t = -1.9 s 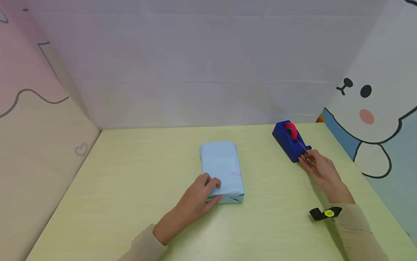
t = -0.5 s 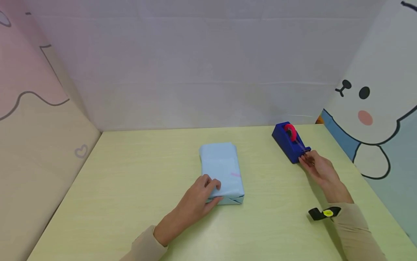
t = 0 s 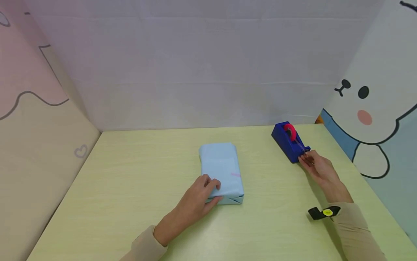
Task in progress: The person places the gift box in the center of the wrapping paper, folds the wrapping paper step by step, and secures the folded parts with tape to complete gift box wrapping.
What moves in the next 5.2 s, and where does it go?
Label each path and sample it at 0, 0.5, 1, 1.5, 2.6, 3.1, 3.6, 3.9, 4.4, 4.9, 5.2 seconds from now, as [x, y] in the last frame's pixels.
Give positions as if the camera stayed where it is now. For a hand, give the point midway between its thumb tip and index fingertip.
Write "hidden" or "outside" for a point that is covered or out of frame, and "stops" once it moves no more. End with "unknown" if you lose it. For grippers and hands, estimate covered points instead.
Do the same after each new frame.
strip of translucent pink tape: [307, 156] [306, 156] [306, 155] [299, 158] [285, 161] [273, 166] [266, 171] [262, 174] [256, 178] [250, 184] [248, 186]
right hand: [304, 152] [304, 152] [303, 153] [299, 153] [283, 160] [272, 165] [266, 171] [261, 175] [255, 181] [249, 188] [247, 190]

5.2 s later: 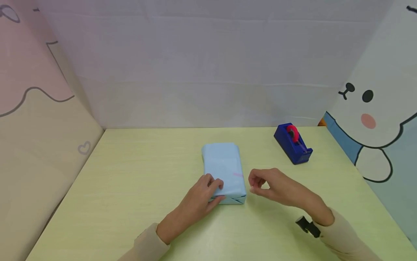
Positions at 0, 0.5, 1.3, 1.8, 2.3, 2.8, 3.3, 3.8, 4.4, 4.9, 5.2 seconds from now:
strip of translucent pink tape: [251, 186] [246, 189] [232, 195] [227, 197] hidden hidden hidden hidden hidden hidden hidden
right hand: [250, 190] [244, 192] [232, 198] [227, 203] [224, 201] [222, 194] [224, 195] [229, 194] [228, 195] [227, 199] [225, 194]

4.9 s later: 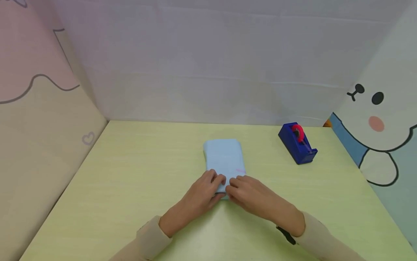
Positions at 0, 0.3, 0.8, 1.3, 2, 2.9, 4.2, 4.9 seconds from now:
left hand: [223, 189] [223, 189] [223, 188] [222, 190] [223, 189] [223, 189] [210, 172] [212, 180]
right hand: [230, 196] [228, 191] [227, 188] [231, 189] [230, 182] [228, 186] [239, 173] [239, 173]

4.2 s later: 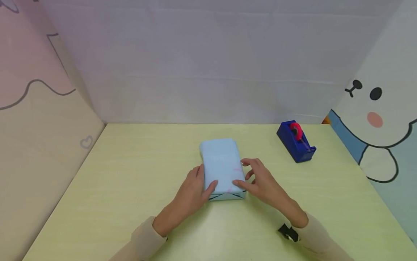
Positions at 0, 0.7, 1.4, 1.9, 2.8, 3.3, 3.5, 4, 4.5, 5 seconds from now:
left hand: [208, 173] [209, 181] [210, 180] [212, 180] [209, 170] [209, 172] [210, 173] [211, 173] [208, 173] [205, 181]
right hand: [236, 173] [236, 173] [236, 174] [236, 174] [238, 172] [239, 172] [240, 172] [241, 176] [243, 176] [247, 183]

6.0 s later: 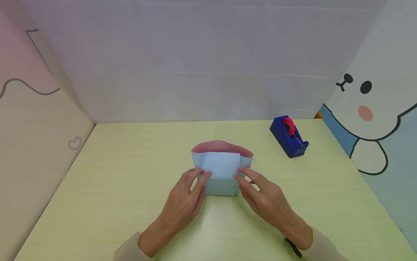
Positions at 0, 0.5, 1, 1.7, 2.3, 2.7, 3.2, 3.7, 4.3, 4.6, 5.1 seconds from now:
left hand: [207, 179] [208, 179] [208, 176] [212, 173] [213, 175] [211, 174] [206, 173] stops
right hand: [236, 183] [233, 180] [228, 177] [228, 174] [227, 174] [227, 172] [234, 169] [239, 165] [238, 168] [238, 165] [235, 155]

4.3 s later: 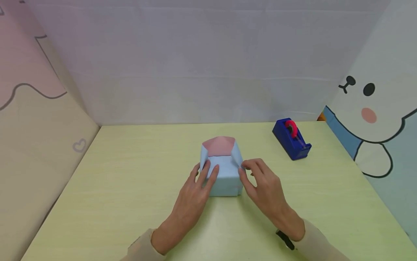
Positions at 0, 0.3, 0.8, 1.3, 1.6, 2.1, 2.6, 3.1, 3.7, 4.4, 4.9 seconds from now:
left hand: [209, 175] [209, 176] [209, 176] [209, 176] [209, 176] [209, 177] [212, 177] [205, 167] [204, 162] [213, 167] [216, 168]
right hand: [240, 170] [240, 168] [237, 157] [234, 155] [233, 155] [229, 156] stops

